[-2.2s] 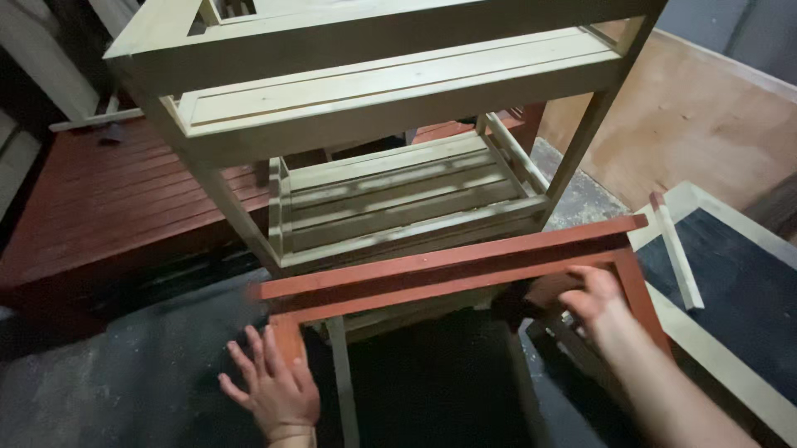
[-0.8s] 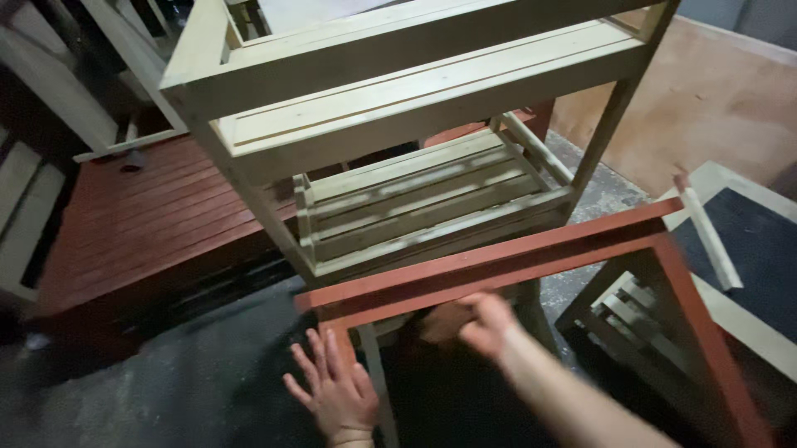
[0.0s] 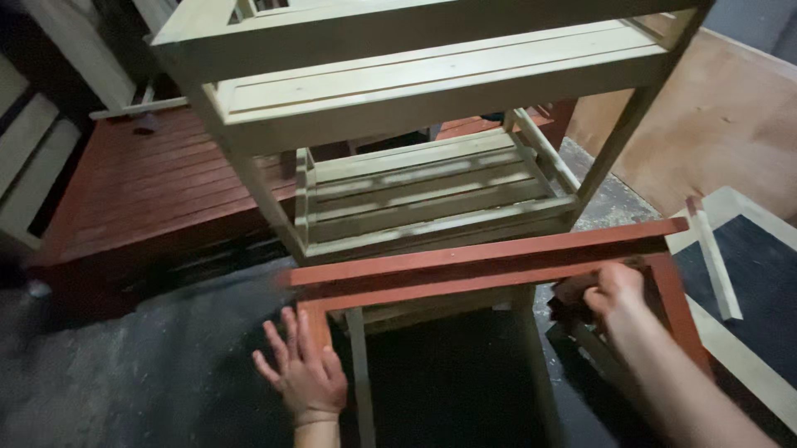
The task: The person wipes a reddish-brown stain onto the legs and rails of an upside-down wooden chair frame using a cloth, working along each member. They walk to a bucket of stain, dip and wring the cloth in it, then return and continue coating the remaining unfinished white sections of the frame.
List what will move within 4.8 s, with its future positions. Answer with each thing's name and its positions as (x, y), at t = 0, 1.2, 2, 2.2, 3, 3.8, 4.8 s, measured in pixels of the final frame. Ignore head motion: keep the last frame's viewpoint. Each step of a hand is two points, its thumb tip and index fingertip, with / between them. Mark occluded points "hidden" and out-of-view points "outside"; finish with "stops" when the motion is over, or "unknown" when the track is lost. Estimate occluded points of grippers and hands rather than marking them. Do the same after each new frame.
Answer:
brown stain-soaked cloth: (575, 292) (390, 397) (380, 362) (371, 327) (368, 327) outside outside
left hand: (327, 346)/(300, 312) (353, 374)/(329, 353) (338, 383)/(316, 359) (338, 385)/(318, 360) (345, 389)/(331, 365) (344, 390)/(325, 364) outside/(333, 429)
right hand: (597, 255)/(588, 254) (377, 417)/(387, 376) (362, 373)/(371, 352) (356, 340)/(358, 334) (349, 336)/(365, 310) outside outside

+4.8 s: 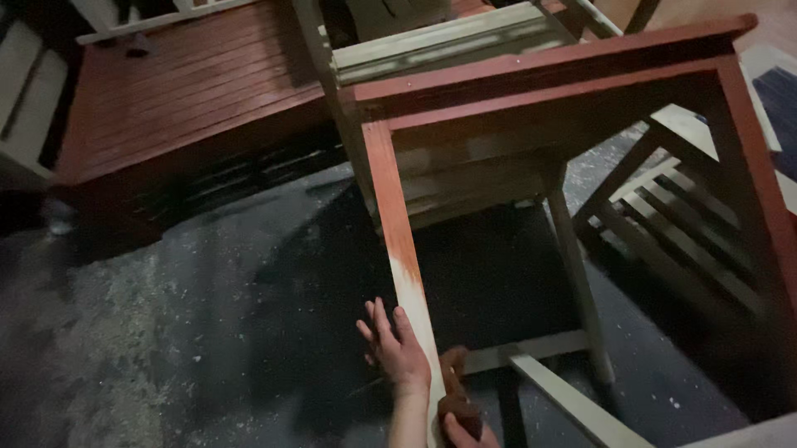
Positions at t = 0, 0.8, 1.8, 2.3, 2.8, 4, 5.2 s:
brown stain-soaked cloth: (457, 398) (457, 315) (444, 270) (473, 403) (451, 337) (475, 410) (436, 350)
left hand: (399, 310)/(378, 298) (414, 310)/(392, 299) (414, 313)/(396, 305) (412, 302)/(389, 291) (426, 346)/(396, 332) (422, 349)/(397, 338) (372, 351)/(369, 345)
right hand: (448, 403)/(444, 386) (452, 329)/(446, 319) (431, 275)/(431, 274) (458, 402)/(460, 386) (436, 331)/(438, 311) (472, 404)/(463, 400) (424, 413)/(435, 347)

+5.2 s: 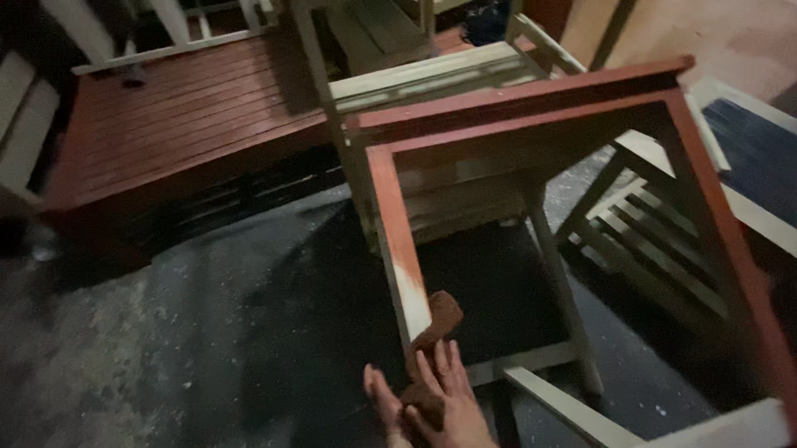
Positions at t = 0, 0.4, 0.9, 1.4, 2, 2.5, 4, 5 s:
brown stain-soaked cloth: (428, 355) (421, 287) (405, 228) (434, 338) (499, 409) (475, 373) outside hidden
left hand: (368, 360)/(364, 356) (328, 343)/(323, 351) (338, 312)/(334, 313) (386, 319)/(374, 300) (449, 343)/(458, 333) (434, 322)/(466, 319) unknown
right hand: (419, 415)/(427, 352) (406, 310)/(411, 249) (400, 267)/(418, 195) (428, 386)/(441, 329) (506, 378)/(492, 364) (489, 315)/(483, 317) outside unknown

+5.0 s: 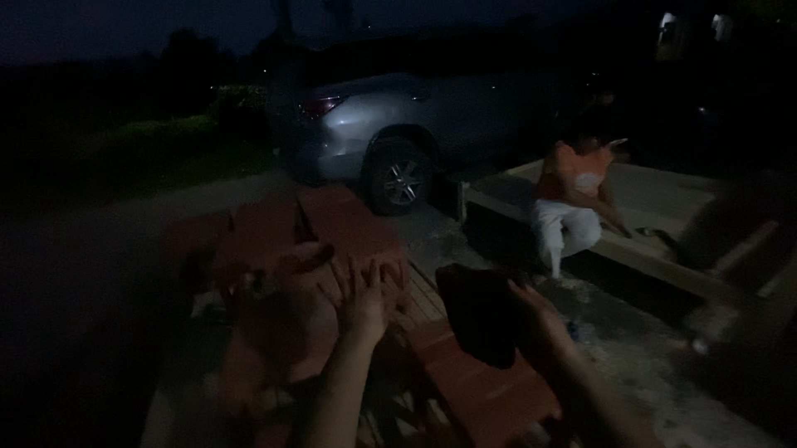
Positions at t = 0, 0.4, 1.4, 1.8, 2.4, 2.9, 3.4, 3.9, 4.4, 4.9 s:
brown stain-soaked cloth: (481, 314) (458, 310) (568, 341) outside hidden hidden hidden hidden hidden hidden
reddish plastic stain bucket: (308, 289) (315, 286) (473, 290) (745, 416) hidden hidden hidden hidden hidden hidden
left hand: (388, 308)/(375, 249) (328, 269)/(319, 248) (467, 288)/(471, 268) (700, 403)/(713, 389) unknown
right hand: (507, 303)/(506, 273) (499, 314)/(490, 288) (619, 326)/(601, 326) outside unknown

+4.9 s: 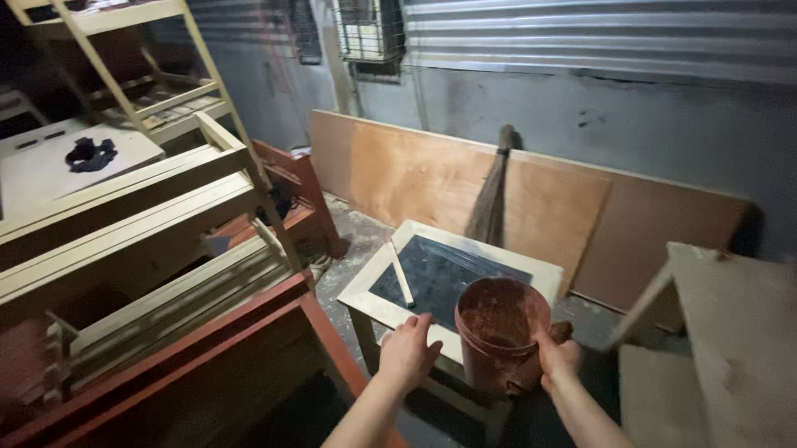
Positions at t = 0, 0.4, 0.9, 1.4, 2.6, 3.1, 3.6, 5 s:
brown stain-soaked cloth: (533, 363) (526, 335) (542, 304) (505, 362) (506, 294) (496, 305) (481, 303) (484, 311)
reddish plastic stain bucket: (499, 333) (492, 318) (500, 320) (504, 348) (493, 296) stops
left hand: (439, 348)/(430, 324) (406, 351)/(397, 335) (469, 312)/(447, 305) (474, 363)/(474, 339) (471, 274)/(497, 282) (475, 283)/(478, 280) (467, 279)/(491, 281) (470, 278)/(454, 295)
right hand: (533, 322)/(539, 333) (520, 309)/(537, 319) (555, 292)/(555, 288) (507, 349)/(491, 338) (521, 278)/(514, 269) (517, 279)/(495, 287) (488, 285)/(493, 285) (485, 285)/(488, 291)

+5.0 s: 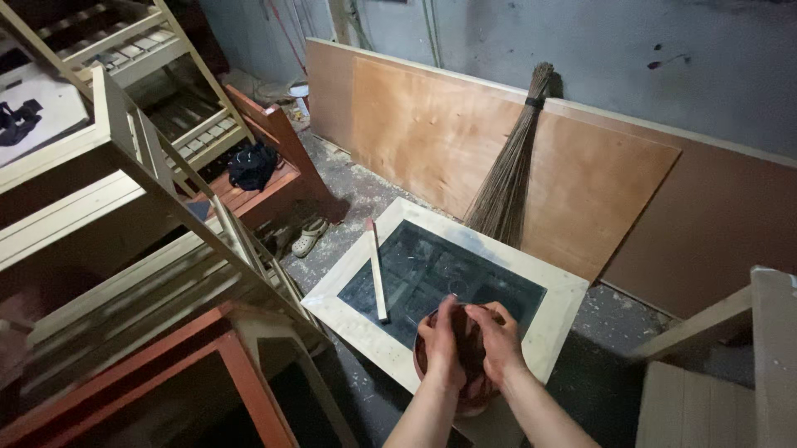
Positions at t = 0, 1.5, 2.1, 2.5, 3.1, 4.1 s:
brown stain-soaked cloth: (467, 343) (476, 354) (468, 327) (418, 334) (266, 406) outside
left hand: (451, 302)/(434, 313) (472, 331)/(465, 330) (476, 321)/(446, 303) (407, 325)/(398, 318) (236, 393)/(229, 384) (105, 439)/(114, 428)
right hand: (473, 308)/(476, 315) (453, 329)/(442, 345) (471, 298)/(454, 307) (432, 301)/(427, 286) (266, 399)/(280, 386) outside/(157, 385)

